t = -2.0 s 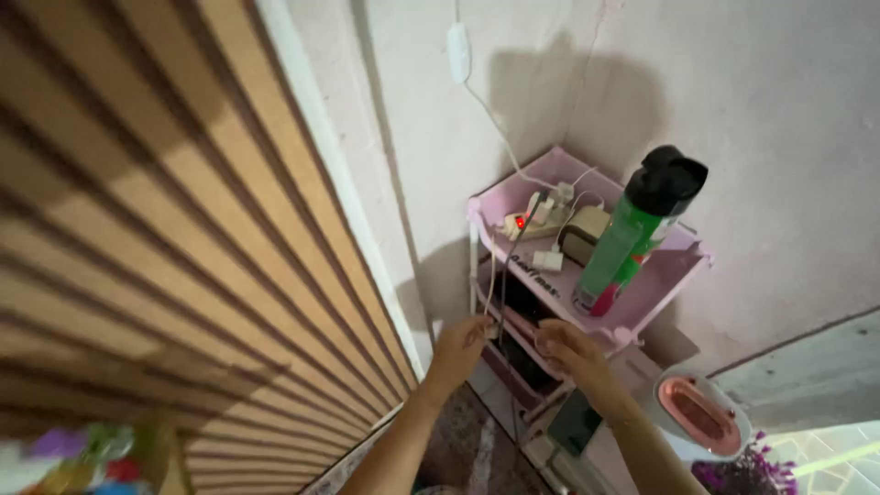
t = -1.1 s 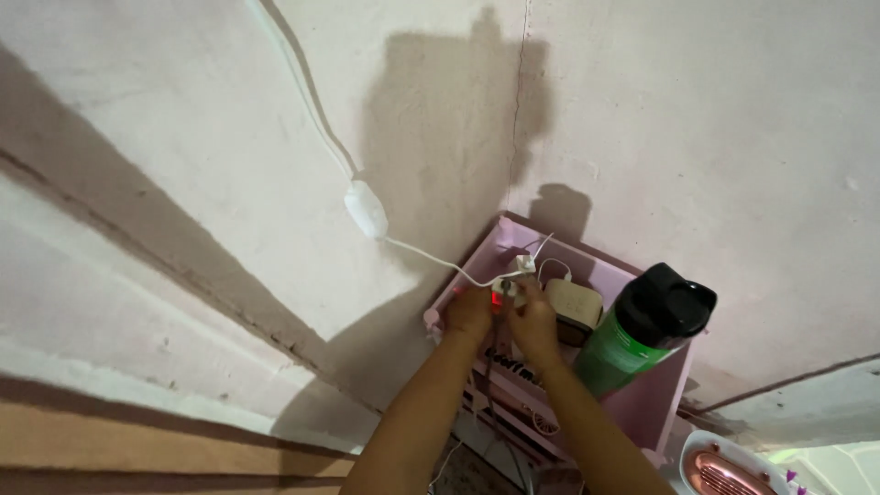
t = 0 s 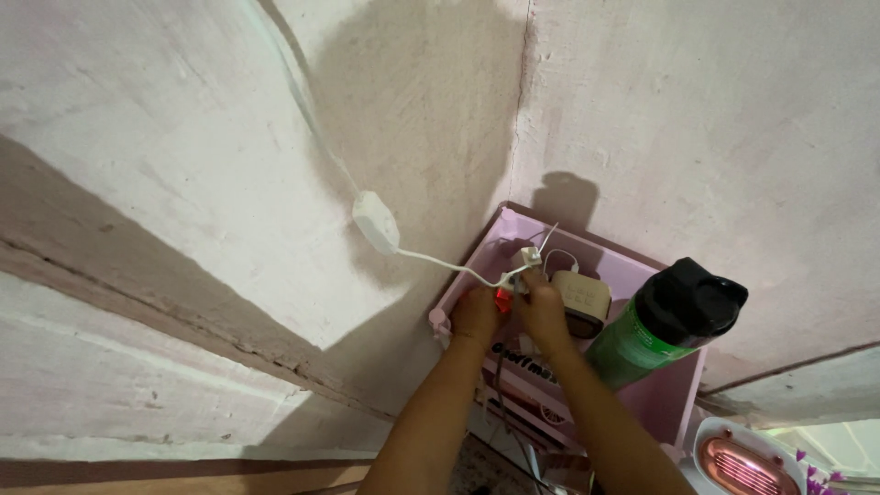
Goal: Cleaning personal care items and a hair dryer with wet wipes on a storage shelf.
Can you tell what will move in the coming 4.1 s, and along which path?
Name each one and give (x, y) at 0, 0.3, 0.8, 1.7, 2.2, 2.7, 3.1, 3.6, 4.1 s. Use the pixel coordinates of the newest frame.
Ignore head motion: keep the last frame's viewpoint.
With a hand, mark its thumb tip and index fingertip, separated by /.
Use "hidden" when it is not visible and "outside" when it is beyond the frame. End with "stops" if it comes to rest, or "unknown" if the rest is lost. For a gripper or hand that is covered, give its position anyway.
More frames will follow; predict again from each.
white charger with gray cable: (513, 283) (516, 288) (520, 288) (518, 269) (533, 315) (562, 467) outside outside outside
small white plug adapter: (538, 344) (538, 344) (538, 344) (538, 344) (538, 344) (538, 344) (548, 349) (554, 333) (511, 294)
left hand: (500, 298)/(493, 298) (497, 299)/(494, 296) (499, 303)/(497, 301) (513, 310)/(503, 296) (517, 318)/(508, 309) (531, 336)/(524, 320) (548, 371)/(535, 326) (547, 339)/(557, 323) (505, 306)/(508, 283)
right hand: (517, 291)/(516, 269) (514, 300)/(515, 274) (522, 302)/(520, 278) (527, 283)/(520, 255) (532, 332)/(534, 309) (566, 493)/(575, 458) outside/(571, 491) outside outside

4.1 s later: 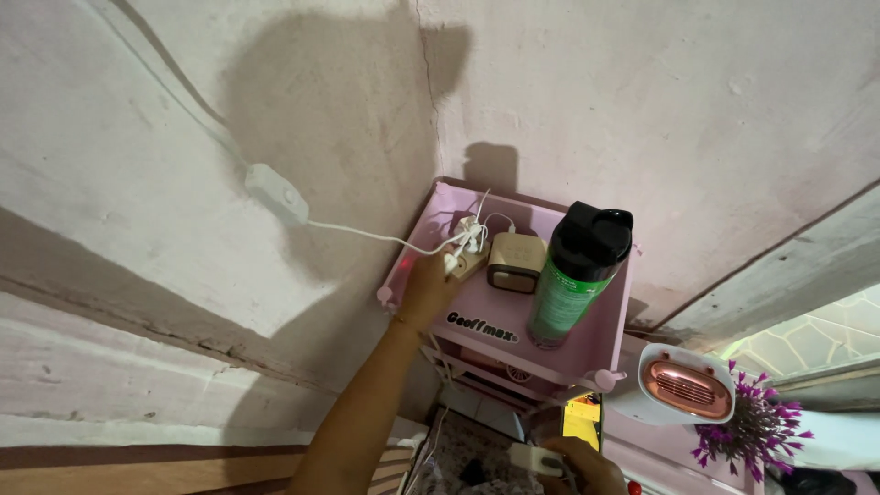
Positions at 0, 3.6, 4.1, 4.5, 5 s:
white charger with gray cable: (536, 461) hidden hidden (483, 490) outside
smartphone in green case: (583, 419) hidden hidden hidden (547, 494)

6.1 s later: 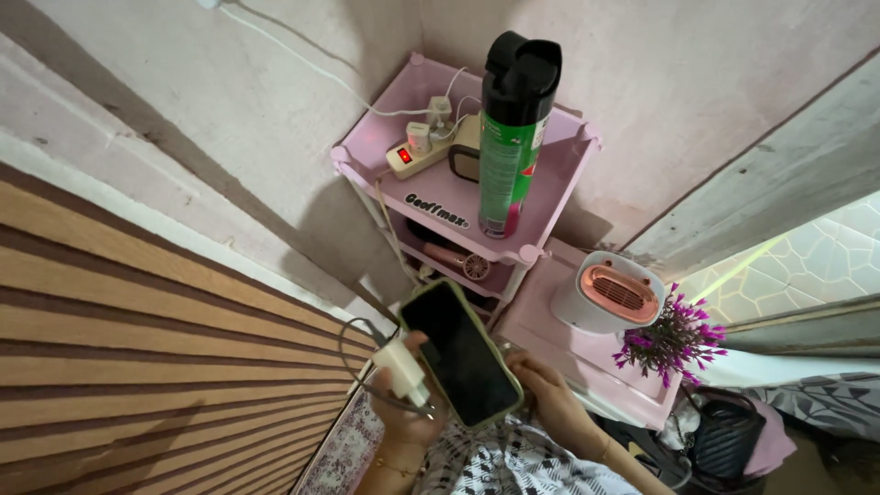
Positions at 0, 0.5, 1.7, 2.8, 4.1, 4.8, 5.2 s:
white charger with gray cable: (400, 370) (445, 401) (350, 388) (365, 389) (380, 383) (350, 396) (396, 422)
smartphone in green case: (461, 353) (503, 348) (547, 360) (555, 342) (535, 354) stops
left hand: (382, 368)/(417, 336) (424, 408)/(448, 392) (351, 379)/(357, 388) (368, 380)/(377, 388) (377, 367)/(389, 367) (325, 400)/(350, 388) (352, 414)/(384, 414)
right hand: (517, 367)/(504, 363) (523, 364)/(501, 351) (561, 376)/(556, 356) (556, 365)/(583, 340) (492, 370)/(495, 344) (410, 438)/(409, 442) (422, 426)/(417, 429)

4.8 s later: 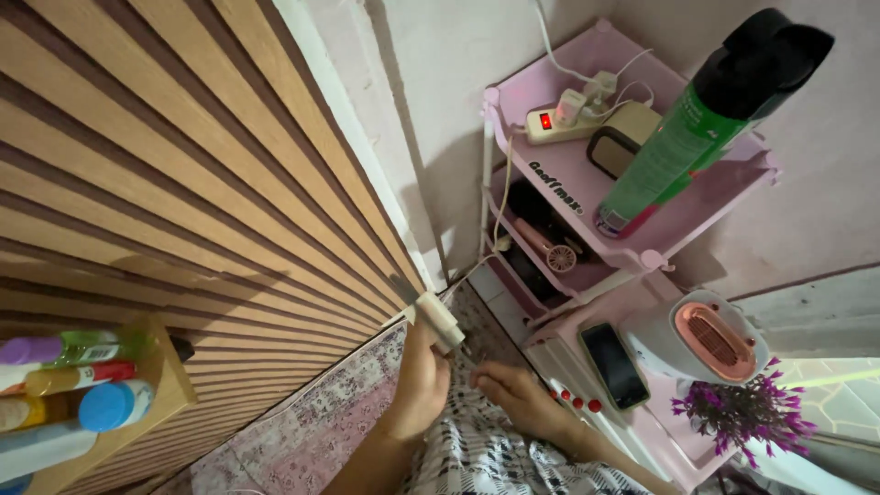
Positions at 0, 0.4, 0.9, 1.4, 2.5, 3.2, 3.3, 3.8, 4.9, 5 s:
white charger with gray cable: (439, 320) (476, 361) (476, 376) (453, 315) (483, 362) (472, 286) (472, 279) (486, 348) (464, 294) (463, 286)
left hand: (421, 313)/(441, 313) (453, 334)/(476, 348) (489, 396)/(475, 383) (468, 320)/(452, 312) (484, 373)/(497, 363) (464, 274)/(479, 273) (458, 266)/(479, 268) (482, 308)/(500, 331) (453, 278)/(467, 281) (451, 273)/(469, 283)
right hand: (480, 382)/(474, 385) (491, 377)/(482, 377) (503, 345)/(506, 350) (480, 366)/(483, 347) (534, 337)/(532, 334) (468, 358)/(469, 358) (470, 356)/(471, 363) (497, 360)/(499, 362) (467, 379)/(467, 384) (473, 375)/(471, 381)

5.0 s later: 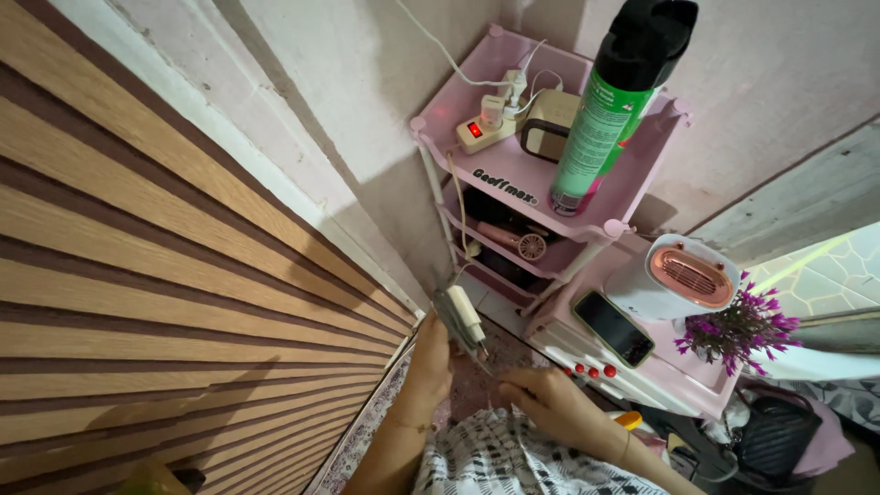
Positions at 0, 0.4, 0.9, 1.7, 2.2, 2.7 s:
white charger with gray cable: (463, 313) (480, 338) (501, 394) (501, 377) (512, 408) (612, 421)
left hand: (449, 305)/(467, 308) (460, 318)/(482, 318) (498, 367)/(517, 375) (511, 388)/(503, 376) (511, 386)/(517, 387) (540, 370)/(554, 396)
right hand: (503, 395)/(503, 401) (520, 378)/(519, 382) (545, 413)/(540, 408) (521, 372)/(512, 353) (539, 424)/(517, 373) (611, 448)/(623, 407)

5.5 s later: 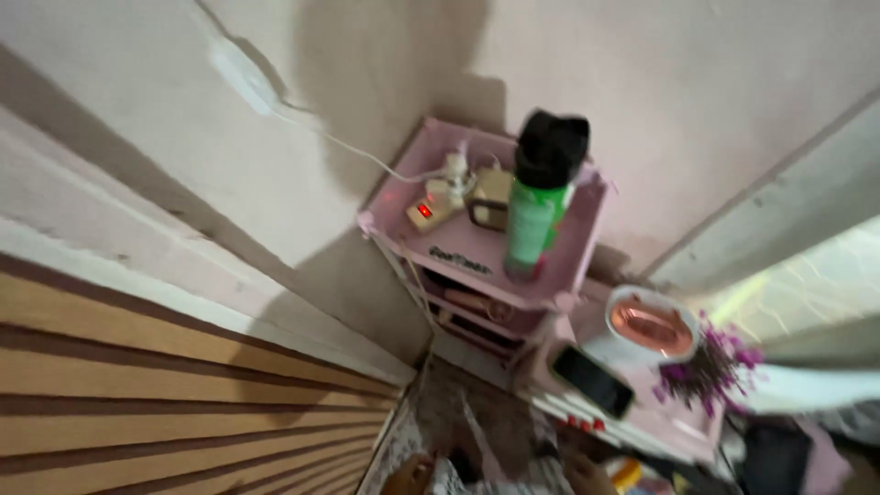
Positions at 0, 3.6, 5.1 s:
pink and blue wet wipes pack: hidden (634, 493) (504, 487)

